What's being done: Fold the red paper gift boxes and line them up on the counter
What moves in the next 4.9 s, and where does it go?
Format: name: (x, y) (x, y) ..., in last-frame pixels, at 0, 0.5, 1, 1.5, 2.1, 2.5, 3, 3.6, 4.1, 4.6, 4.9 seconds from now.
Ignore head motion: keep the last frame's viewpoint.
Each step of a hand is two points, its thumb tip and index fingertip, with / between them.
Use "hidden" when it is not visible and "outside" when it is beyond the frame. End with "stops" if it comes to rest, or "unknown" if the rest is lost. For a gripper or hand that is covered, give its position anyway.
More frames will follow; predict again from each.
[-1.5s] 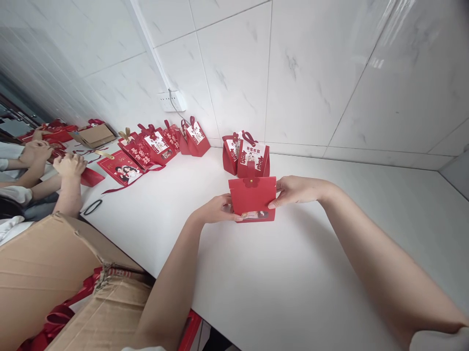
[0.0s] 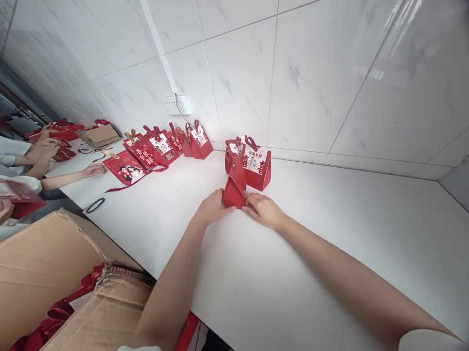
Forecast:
red paper gift box with window: (234, 187) (242, 186) (245, 186) (246, 186) (243, 186) stops
left hand: (237, 207)/(232, 196) (238, 200)/(233, 209) (239, 200)/(234, 209) (239, 200)/(234, 209) (238, 205)/(233, 213) (240, 205)/(231, 215) (240, 199)/(232, 208) (240, 202)/(232, 209) (240, 187)/(236, 192) (236, 193)/(234, 199) (234, 200)/(233, 204)
right hand: (246, 208)/(247, 206) (254, 199)/(256, 204) (255, 202)/(258, 207) (255, 203)/(261, 208) (256, 202)/(259, 207) (255, 203)/(258, 208) (253, 198)/(256, 201) (256, 203)/(257, 208) (249, 187)/(252, 189) (252, 197)/(253, 199) (254, 203)/(256, 206)

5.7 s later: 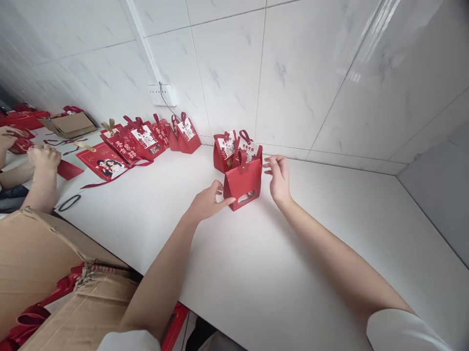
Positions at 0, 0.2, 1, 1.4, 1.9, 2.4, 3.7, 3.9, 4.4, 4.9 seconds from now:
red paper gift box with window: (243, 183) (247, 186) (264, 188) (264, 188) (267, 189) (268, 193) (263, 186) (260, 189) (263, 188) (262, 185)
left hand: (231, 199)/(225, 194) (235, 196)/(236, 195) (245, 201)/(245, 203) (243, 201)/(245, 202) (264, 218)/(254, 189) (257, 208)/(250, 213) (254, 209)/(250, 215) (255, 209)/(246, 213) (259, 196)/(251, 200) (254, 207)/(247, 213)
right hand: (273, 163)/(268, 165) (264, 174)/(265, 177) (278, 205)/(271, 201) (279, 209)/(275, 208) (284, 200)/(283, 207) (277, 204)/(280, 209) (274, 209)/(272, 210) (274, 207)/(279, 212) (273, 197)/(276, 200) (275, 205)/(276, 210)

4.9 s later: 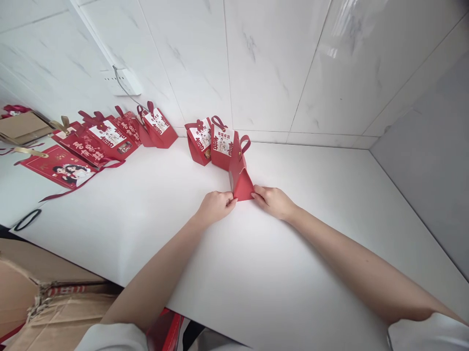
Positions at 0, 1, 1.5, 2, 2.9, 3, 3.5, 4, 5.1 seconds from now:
red paper gift box with window: (240, 175) (242, 182) (242, 178) (243, 179) (243, 179) (243, 180) stops
left hand: (235, 199)/(228, 207) (235, 189)/(228, 189) (244, 191)/(238, 194) (240, 196)/(234, 199) (238, 202)/(234, 208) (237, 203)/(234, 209) (238, 188)/(231, 186) (240, 189)/(234, 192) (236, 206)/(226, 219)
right hand: (254, 195)/(257, 200) (254, 190)/(261, 194) (253, 183)/(258, 187) (255, 192)/(256, 197) (257, 200)/(257, 202) (257, 201)/(258, 203) (249, 190)/(255, 191) (248, 188)/(255, 192) (254, 205)/(258, 210)

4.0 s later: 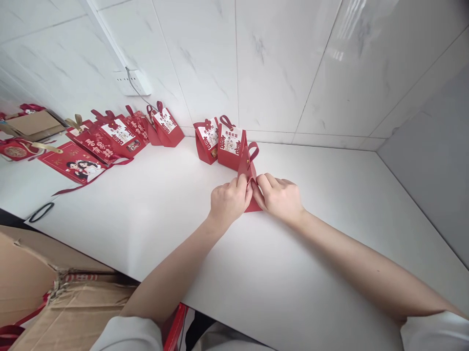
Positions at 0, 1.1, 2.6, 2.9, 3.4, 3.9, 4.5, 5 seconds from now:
left hand: (247, 185)/(241, 188) (242, 202)/(232, 216) (235, 198)/(231, 198) (234, 198)/(230, 199) (226, 195)/(226, 195) (220, 180)/(220, 173) (246, 205)/(240, 195) (236, 202)/(235, 205)
right hand: (255, 184)/(262, 189) (260, 202)/(264, 207) (266, 194)/(270, 191) (267, 198)/(270, 196) (268, 193)/(273, 187) (264, 194)/(268, 197) (258, 203)/(266, 207) (261, 201)/(265, 205)

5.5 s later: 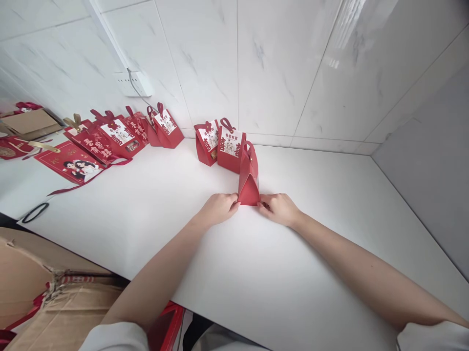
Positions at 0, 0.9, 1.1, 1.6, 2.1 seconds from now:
red paper gift box with window: (248, 181) (248, 184) (248, 175) (248, 175) (210, 212)
left hand: (237, 203)/(234, 208) (237, 207)/(234, 212) (215, 184)/(219, 179) (217, 175)/(214, 161) (188, 157)/(210, 173)
right hand: (261, 204)/(262, 208) (260, 209)/(265, 214) (272, 193)/(272, 201) (277, 178)/(266, 177) (257, 204)/(241, 220)

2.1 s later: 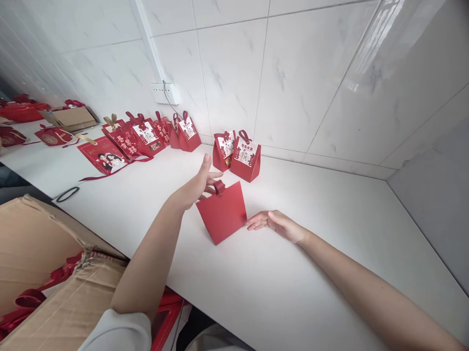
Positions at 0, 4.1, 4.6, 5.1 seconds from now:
red paper gift box with window: (223, 212) hidden outside outside
right hand: (267, 210)/(250, 224) (88, 290)/(91, 300) (80, 279)/(84, 288) (72, 296)/(86, 295)

